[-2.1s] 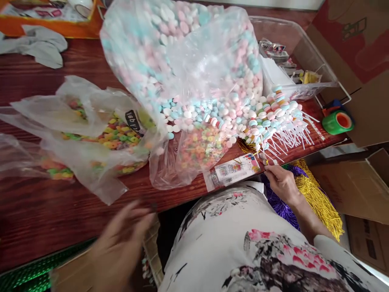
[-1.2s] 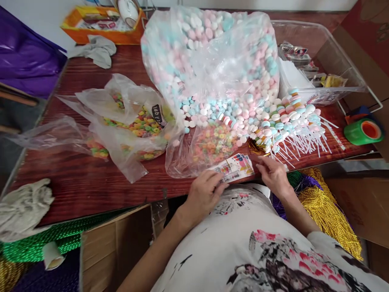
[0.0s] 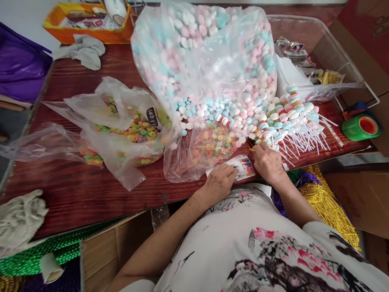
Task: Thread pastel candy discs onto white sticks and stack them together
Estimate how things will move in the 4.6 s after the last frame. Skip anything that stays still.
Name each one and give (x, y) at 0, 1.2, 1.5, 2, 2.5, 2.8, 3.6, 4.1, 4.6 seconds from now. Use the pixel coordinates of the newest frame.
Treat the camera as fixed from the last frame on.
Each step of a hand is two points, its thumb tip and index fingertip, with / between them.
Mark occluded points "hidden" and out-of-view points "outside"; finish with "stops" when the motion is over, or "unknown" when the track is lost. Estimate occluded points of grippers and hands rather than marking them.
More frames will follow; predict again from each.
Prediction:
pastel candy skewer on a white stick: hidden hidden (242, 125) (261, 117) (259, 135) (257, 142) (255, 141) (252, 146) (255, 151)
clear printed candy wrapper: (238, 167) (238, 167) (237, 169) (238, 166) (220, 154) (219, 158) (216, 159) (213, 161) (217, 159)
left hand: (235, 178)/(238, 174) (232, 174)/(233, 173) (232, 167)/(232, 170) (235, 166)/(234, 171) (227, 155)/(221, 156) (221, 156)/(221, 155) (212, 163)/(214, 163) (218, 162)/(214, 162) (220, 162)/(217, 162)
right hand: (256, 152)/(253, 151) (242, 121)/(242, 122) (229, 111)/(229, 117) (279, 118)/(274, 120) (289, 126)/(283, 128) (283, 134)/(278, 135) (283, 139)/(279, 135) (284, 147)/(281, 144) (288, 160)/(277, 157)

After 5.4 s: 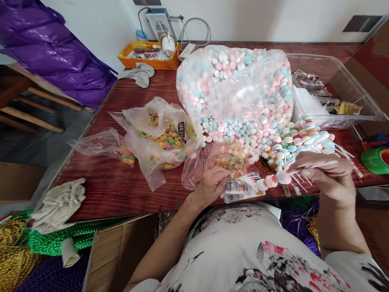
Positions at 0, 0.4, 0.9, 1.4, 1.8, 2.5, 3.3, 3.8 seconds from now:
pastel candy skewer on a white stick: (277, 178) (254, 177) (267, 155) (276, 159) (281, 152) (273, 162) (264, 168) (265, 169)
clear printed candy wrapper: (232, 177) (237, 170) (226, 167) (236, 171) (240, 170) (240, 179) (236, 181) (234, 175)
left hand: (230, 177)/(233, 176) (238, 171)/(233, 173) (224, 166)/(224, 166) (235, 170)/(234, 171) (239, 173)/(234, 174) (239, 177)/(238, 178) (237, 180)/(237, 182) (238, 174)/(231, 177)
right hand: (300, 172)/(292, 167) (258, 174)/(247, 172) (286, 154)/(282, 154) (303, 144)/(301, 143) (315, 147)/(319, 145) (294, 142)/(293, 143) (279, 165)/(274, 162) (295, 166)/(290, 165)

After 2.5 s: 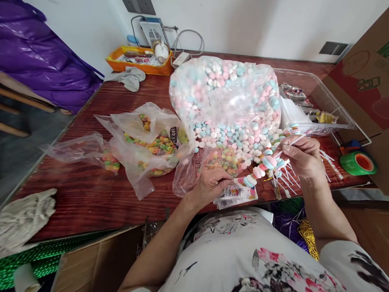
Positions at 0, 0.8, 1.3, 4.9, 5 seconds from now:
pastel candy skewer on a white stick: (265, 165) (256, 172) (258, 172) (239, 165) (238, 162)
clear printed candy wrapper: (234, 184) (230, 187) (228, 180) (223, 176) (226, 174)
left hand: (233, 182)/(231, 183) (230, 185)/(230, 187) (232, 179)/(224, 183) (221, 175)/(220, 176) (221, 177)/(222, 178)
right hand: (283, 147)/(282, 148) (271, 168)/(266, 166) (284, 169)/(280, 168) (259, 159)/(257, 156) (254, 158)/(252, 155)

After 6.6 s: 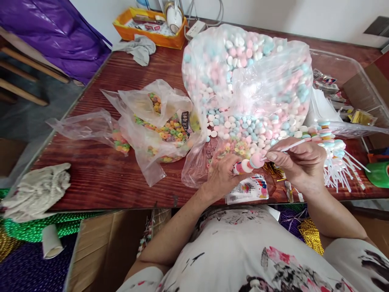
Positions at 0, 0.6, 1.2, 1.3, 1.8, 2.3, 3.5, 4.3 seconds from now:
pastel candy skewer on a white stick: (254, 161) (248, 168) (245, 172) (249, 173) (241, 175) (243, 176) (243, 177) (234, 188)
clear printed candy wrapper: (238, 169) (237, 172) (238, 174) (242, 178) (240, 177) (238, 179) (242, 183) (229, 194)
left hand: (253, 176)/(243, 169) (251, 177)/(241, 170) (253, 185)/(243, 171) (251, 192)/(246, 174) (255, 182)/(247, 179) (256, 193)/(246, 186) (242, 167)/(241, 163) (251, 181)/(238, 190)
right hand: (266, 158)/(270, 160) (258, 161)/(268, 168) (253, 169)/(257, 173) (258, 172)/(261, 174) (245, 176)/(248, 180) (247, 176)/(250, 179) (244, 171)/(246, 173) (249, 176)/(247, 179)

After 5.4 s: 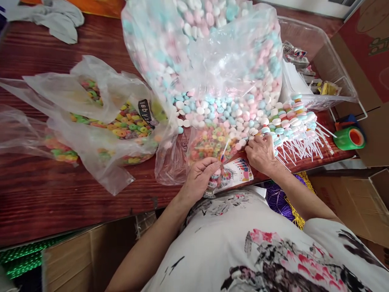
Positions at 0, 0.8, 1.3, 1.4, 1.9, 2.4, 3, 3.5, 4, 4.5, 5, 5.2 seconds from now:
pastel candy skewer on a white stick: (216, 172) (234, 167) (228, 172) (228, 172) (222, 170) (220, 171) (228, 161) (225, 164) (226, 167) (225, 167) (217, 156) (218, 160)
clear printed candy wrapper: (213, 180) (232, 174) (226, 177) (226, 177) (221, 176) (219, 176) (225, 172) (222, 173) (224, 175) (224, 175) (214, 164) (218, 172)
gold twist tie: (249, 144) (237, 159) (232, 164) (232, 165) (222, 162) (222, 160) (235, 152) (231, 158) (234, 159) (229, 157) (221, 148) (219, 149)
left hand: (220, 164)/(220, 172) (237, 161)/(236, 170) (231, 166)/(230, 174) (230, 166)/(228, 175) (223, 160)/(226, 166) (220, 163)/(220, 171) (230, 157)/(231, 162) (230, 159)/(228, 168) (230, 162)/(229, 171) (227, 163)/(227, 170) (222, 154)/(221, 164) (223, 156)/(224, 160)
right hand: (249, 150)/(250, 154) (249, 164)/(237, 159) (239, 166)/(223, 161) (238, 167)/(222, 161) (232, 165)/(220, 161) (230, 161)/(216, 151) (245, 151)/(247, 139) (237, 157)/(232, 156) (241, 157)/(239, 154) (237, 161)/(233, 160) (238, 155)/(235, 150) (226, 160)/(225, 159)

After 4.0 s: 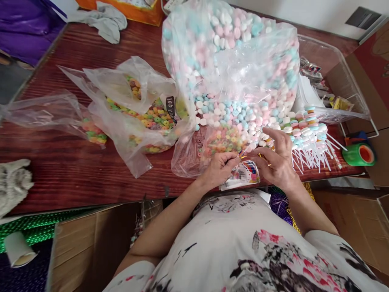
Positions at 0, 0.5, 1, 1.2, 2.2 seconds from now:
pastel candy skewer on a white stick: (238, 165) (236, 164) (231, 153) (232, 157) (224, 181)
clear printed candy wrapper: (235, 172) (234, 172) (228, 160) (230, 168) (216, 185)
gold twist tie: (246, 157) (241, 155) (235, 146) (234, 146) (235, 171)
left hand: (242, 160)/(239, 168) (239, 160)/(238, 168) (236, 152)/(233, 161) (237, 153)/(237, 157) (237, 181)/(230, 183)
right hand: (253, 157)/(251, 153) (248, 160)/(245, 159) (252, 153)/(251, 148) (239, 157)/(239, 155) (243, 179)/(238, 184)

